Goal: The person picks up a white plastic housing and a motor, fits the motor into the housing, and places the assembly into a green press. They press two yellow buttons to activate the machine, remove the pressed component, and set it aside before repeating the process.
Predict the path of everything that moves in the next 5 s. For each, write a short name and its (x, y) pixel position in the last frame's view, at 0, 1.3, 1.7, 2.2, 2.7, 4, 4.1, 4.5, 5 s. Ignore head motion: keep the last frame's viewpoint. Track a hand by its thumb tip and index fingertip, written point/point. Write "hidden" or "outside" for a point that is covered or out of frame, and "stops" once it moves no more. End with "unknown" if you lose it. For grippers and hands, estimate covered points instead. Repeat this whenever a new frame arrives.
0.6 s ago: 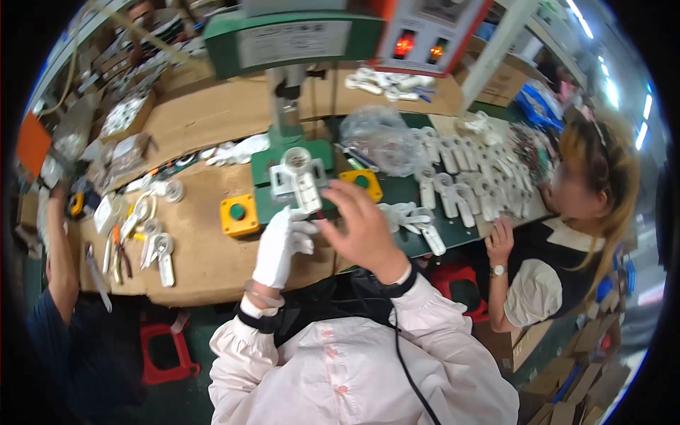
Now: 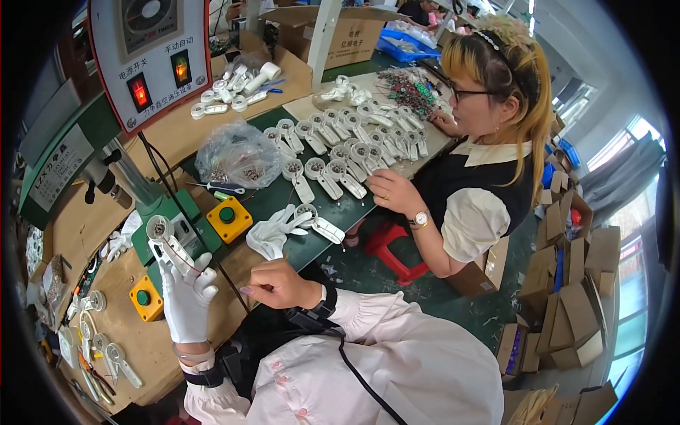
white plastic fan housing with motor: (170, 244) (233, 280) (236, 282) (234, 280) (230, 279) (89, 175) stops
left hand: (162, 266)/(185, 250) (239, 317)/(235, 293) (244, 315)/(240, 295) (244, 314)/(241, 296) (237, 314)/(239, 299) (66, 346)/(63, 326) (86, 370)/(83, 363) (139, 366)/(132, 381) (146, 370)/(152, 384)
right hand: (244, 290)/(266, 289) (224, 284)/(200, 258) (227, 287)/(203, 262) (226, 285)/(202, 261) (226, 279)/(205, 255) (271, 262)/(264, 261) (270, 263)/(262, 264) (271, 259)/(264, 257) (255, 270)/(244, 268)

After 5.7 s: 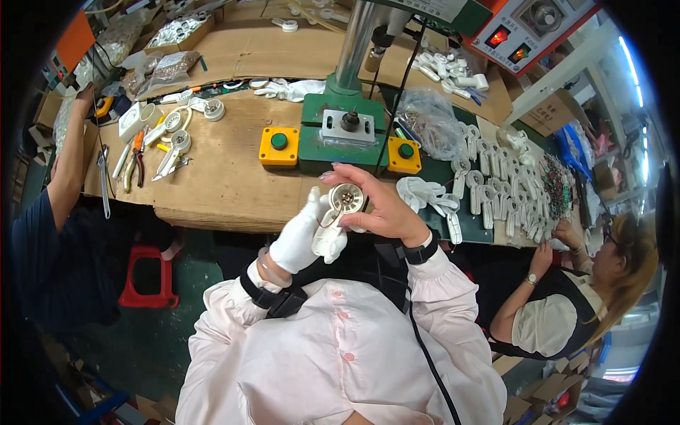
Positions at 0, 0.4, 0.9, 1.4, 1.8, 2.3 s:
white plastic fan housing with motor: (337, 216) (334, 194) (331, 197) (332, 196) (334, 202) (336, 206)
left hand: (319, 194)/(349, 201) (317, 191)/(340, 189) (311, 187)/(334, 181) (312, 188)/(334, 181) (323, 189)/(342, 178) (326, 194)/(343, 185)
right hand: (341, 226)/(335, 163) (334, 234)/(335, 207) (337, 225)/(328, 219) (337, 223)/(330, 217) (361, 189)/(358, 173) (349, 194)/(346, 185)

